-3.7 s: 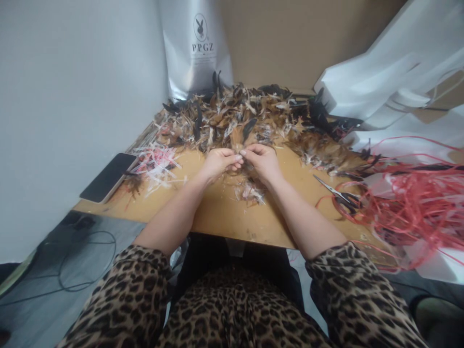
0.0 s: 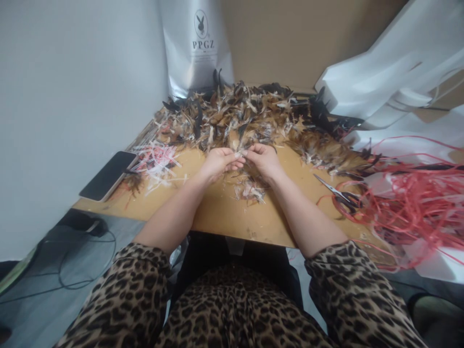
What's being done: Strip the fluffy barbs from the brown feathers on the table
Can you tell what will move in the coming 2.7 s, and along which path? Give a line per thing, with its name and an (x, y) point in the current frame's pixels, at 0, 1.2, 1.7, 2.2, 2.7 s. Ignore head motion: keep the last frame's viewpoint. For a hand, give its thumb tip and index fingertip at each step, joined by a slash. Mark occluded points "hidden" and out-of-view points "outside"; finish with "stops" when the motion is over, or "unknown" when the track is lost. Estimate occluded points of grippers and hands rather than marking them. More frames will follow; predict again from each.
small bunch of brown and black feathers: (237, 139) (228, 134) (236, 138) stops
left hand: (243, 154)/(241, 158) (236, 148)/(235, 152) (243, 154)/(241, 158) stops

